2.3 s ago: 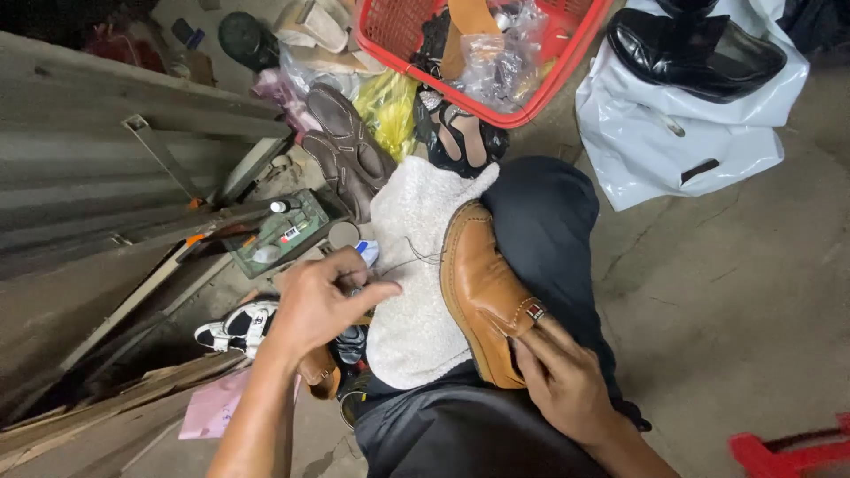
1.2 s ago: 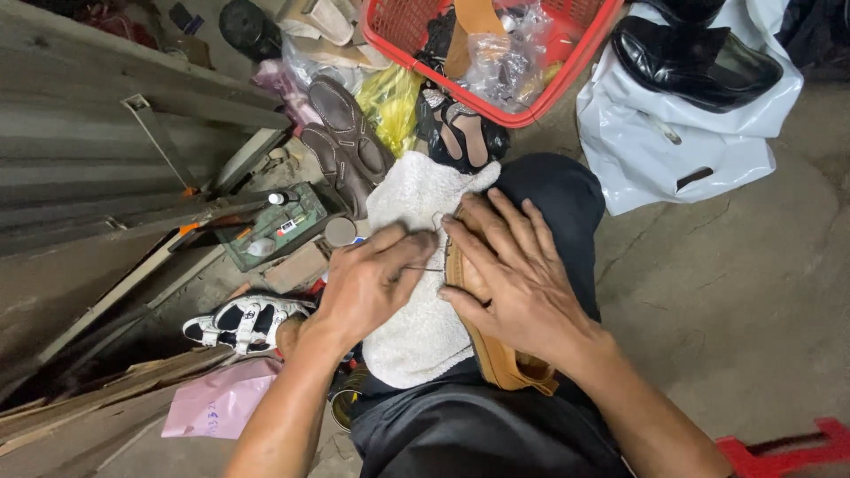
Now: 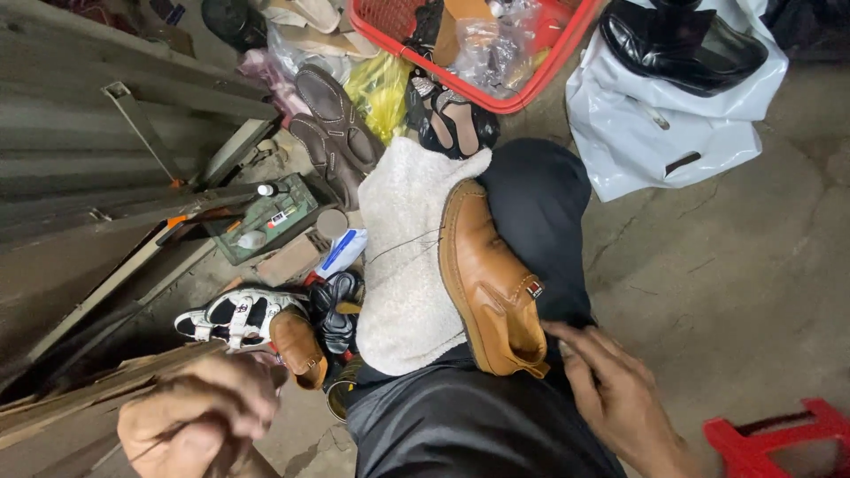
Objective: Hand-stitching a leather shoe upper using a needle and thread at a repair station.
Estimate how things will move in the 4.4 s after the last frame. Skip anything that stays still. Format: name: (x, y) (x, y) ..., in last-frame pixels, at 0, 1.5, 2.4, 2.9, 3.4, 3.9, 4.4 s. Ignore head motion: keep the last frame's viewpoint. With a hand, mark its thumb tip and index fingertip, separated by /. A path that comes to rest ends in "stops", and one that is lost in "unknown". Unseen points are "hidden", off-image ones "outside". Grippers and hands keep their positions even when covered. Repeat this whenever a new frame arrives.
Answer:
wooden-handled stitching awl: (179, 432) (411, 290) (177, 377) (276, 315) (393, 280) (398, 279) (409, 294)
dark stitching thread: (402, 247) (427, 237) (398, 245) (403, 252) (422, 224) (422, 233) (428, 234)
left hand: (208, 431)/(247, 423) (407, 256)/(401, 259) (146, 343)/(140, 342) (296, 292)/(290, 279) (427, 258)/(429, 233) (433, 262)/(423, 212) (430, 265)/(433, 247)
right hand: (573, 356)/(545, 326) (436, 278)/(439, 200) (556, 314)/(558, 287) (533, 320)/(557, 340) (609, 356)/(633, 386) (542, 332)/(539, 301) (531, 331)/(513, 307)

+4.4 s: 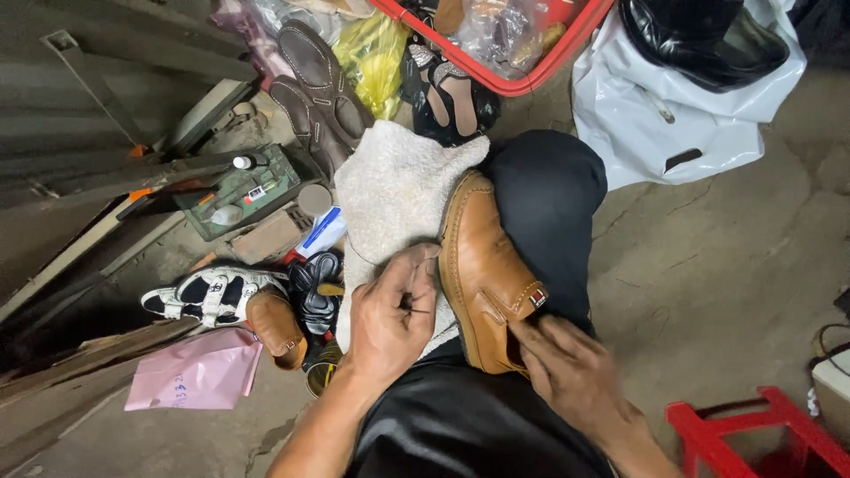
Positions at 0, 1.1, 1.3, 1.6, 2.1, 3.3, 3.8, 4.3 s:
tan leather slip-on shoe: (487, 272) (481, 278) (475, 254) (464, 256) (463, 253) (476, 253) (470, 258) (473, 274)
wooden-handled stitching awl: (402, 304) (364, 287) (391, 281) (391, 278) (394, 270) (427, 234) (407, 236) (401, 252)
dark stitching thread: (428, 242) (409, 242) (409, 242) (409, 242) (409, 242) hidden hidden hidden
left hand: (426, 273)/(431, 252) (379, 307)/(368, 268) (388, 318)/(388, 278) (381, 308)/(396, 276) (371, 311)/(398, 273) (363, 265)/(442, 235) (375, 259)/(410, 237) (363, 281)/(403, 252)
right hand: (527, 342)/(510, 317) (487, 287)/(500, 310) (484, 270)/(486, 283) (480, 274)/(468, 270) (487, 273)/(487, 278) (478, 283)/(472, 286) (517, 344)/(487, 318) (551, 326)/(552, 304)

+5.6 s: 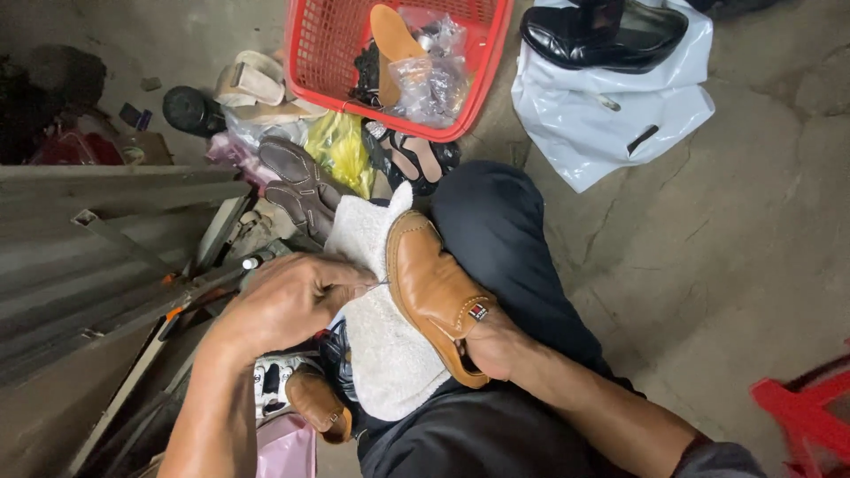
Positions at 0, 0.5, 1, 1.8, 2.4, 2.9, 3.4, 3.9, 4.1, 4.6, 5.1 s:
tan leather slip-on shoe: (436, 295) (439, 299) (440, 305) (441, 314) (452, 324) (433, 316) (447, 317) (447, 317) (447, 317) (439, 310) (447, 323)
wooden-handled stitching awl: (365, 284) (370, 295) (349, 305) (313, 322) (356, 336) (264, 460) (419, 352) (377, 340) (328, 344) (356, 345) (383, 347)
dark stitching thread: hidden (384, 291) (367, 298) (381, 284) (386, 285) (353, 317) (396, 284) (372, 299) (376, 295) (370, 295) (369, 294)
left hand: (359, 288)/(375, 292) (362, 309)/(369, 308) (311, 315)/(254, 341) (350, 309)/(353, 290) (388, 314)/(370, 344) (300, 425)/(304, 437) (454, 345)/(422, 348) (411, 330)/(387, 318) (364, 316)/(354, 293) (380, 326)/(366, 308) (394, 318)/(381, 340)
right hand: (425, 290)/(433, 310) (448, 319)/(446, 316) (457, 327)/(443, 305) (483, 327)/(474, 288) (401, 304)/(382, 253) (453, 336)/(442, 274) (500, 424)/(506, 424) (619, 306)/(610, 315) (562, 327)/(562, 323) (467, 360)/(486, 363) (478, 361)/(464, 326)

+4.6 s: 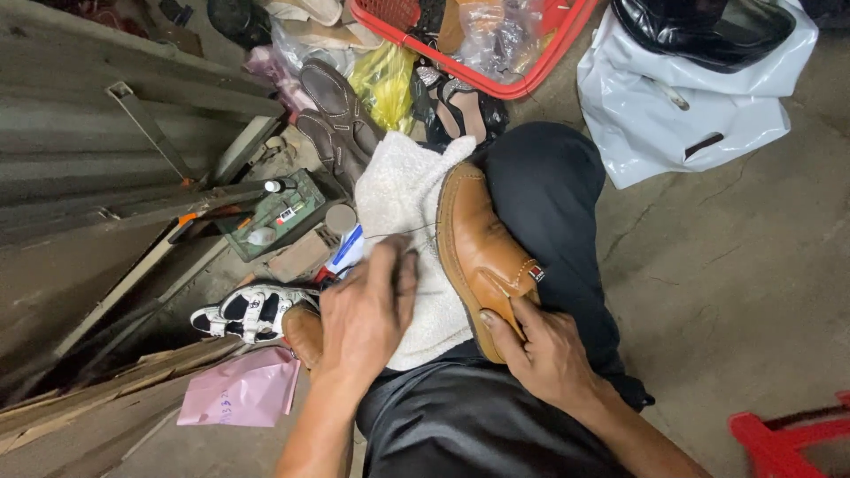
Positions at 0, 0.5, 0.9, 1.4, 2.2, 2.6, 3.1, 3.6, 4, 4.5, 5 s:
tan leather slip-on shoe: (483, 259) (492, 272) (490, 275) (492, 273) (492, 261) stops
wooden-handled stitching awl: (387, 277) (413, 285) (434, 276) (385, 273) (122, 363) (378, 269) (413, 282) (421, 289) (406, 273) (424, 256) (424, 253)
dark stitching thread: (409, 231) (411, 228) (364, 240) (436, 237) (420, 241) (435, 223) (433, 231) (394, 236) (410, 248) stops
left hand: (413, 264)/(402, 243) (432, 258)/(412, 278) (424, 239)/(425, 197) (416, 260)/(423, 249) (55, 347)/(74, 360) (414, 250)/(409, 214) (431, 256)/(439, 242) (441, 254)/(447, 236) (439, 266)/(427, 235) (398, 298)/(419, 254) (394, 296)/(422, 252)
right hand: (489, 320)/(507, 328) (504, 322)/(494, 285) (499, 329)/(492, 293) (500, 330)/(500, 318) (557, 321)/(566, 307) (592, 340)/(617, 370) (681, 369)/(642, 398) (542, 325)/(528, 316) (538, 314)/(507, 286) (496, 289)/(490, 278) (495, 284)/(484, 270)

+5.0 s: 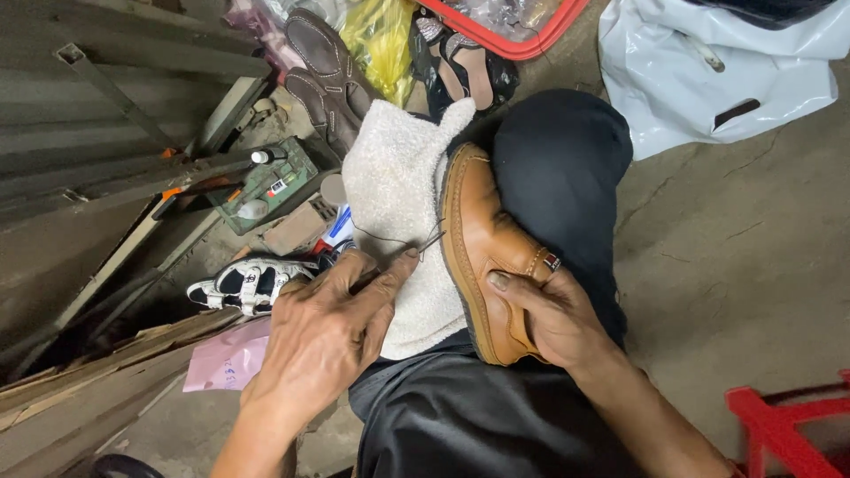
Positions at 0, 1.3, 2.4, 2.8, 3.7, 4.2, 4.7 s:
tan leather slip-on shoe: (491, 255) (476, 276) (484, 270) (476, 261) (488, 257) (495, 261) (487, 279)
wooden-handled stitching awl: (414, 252) (401, 246) (413, 247) (413, 242) (386, 249) (373, 252) (321, 267)
dark stitching thread: (392, 238) (392, 238) (392, 238) (419, 250) (424, 229) (421, 231) (412, 234)
left hand: (381, 299)/(412, 252) (382, 268)/(397, 257) (405, 258)/(405, 254) (405, 251)/(416, 256) (417, 247)/(356, 246) (406, 278)/(362, 261) (364, 263)/(364, 259)
right hand: (494, 281)/(482, 265) (632, 323)/(616, 354) (515, 314)/(496, 321) (478, 269)/(466, 260) (498, 291)/(479, 276) (629, 342)/(609, 329) (475, 261)/(471, 217)

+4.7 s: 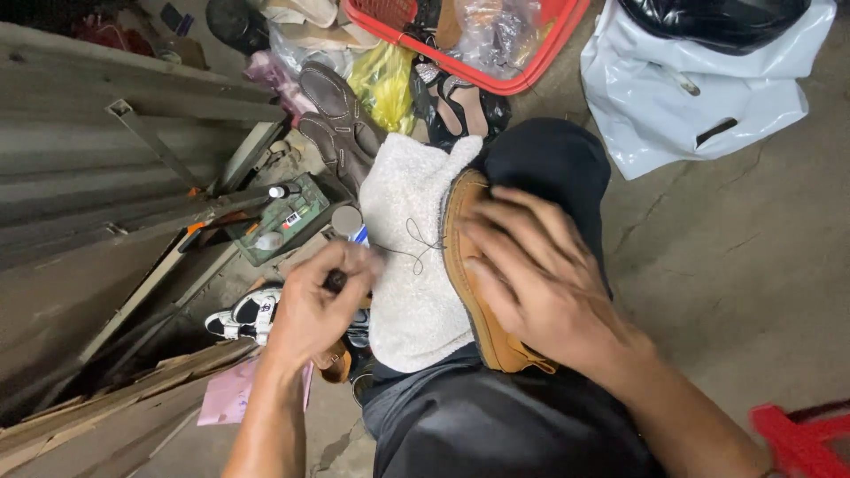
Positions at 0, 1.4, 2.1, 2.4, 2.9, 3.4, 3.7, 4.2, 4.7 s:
tan leather slip-on shoe: (486, 285) (496, 279) (496, 279) (496, 279) (493, 274) (491, 276) (498, 274) (501, 272) (508, 274)
wooden-handled stitching awl: (335, 280) (348, 390) (383, 328) (447, 307) (398, 308) (401, 305) (199, 390) (149, 389) (240, 352)
dark stitching thread: (416, 246) (419, 272) (416, 262) (402, 254) (408, 262) (398, 260) (404, 258) (417, 243) (419, 260)
left hand: (373, 275)/(373, 272) (400, 396)/(406, 393) (385, 301)/(364, 272) (439, 273)/(432, 239) (419, 290)/(426, 261) (433, 293)/(433, 292) (138, 373)/(173, 378) (91, 380)/(112, 380) (227, 316)/(229, 322)
right hand: (471, 263)/(466, 224) (558, 338)/(554, 303) (603, 343)/(579, 344) (662, 368)/(648, 371) (532, 316)/(520, 292) (527, 315)/(525, 308) (529, 319)/(530, 318) (535, 325)/(536, 323) (634, 336)/(651, 369)

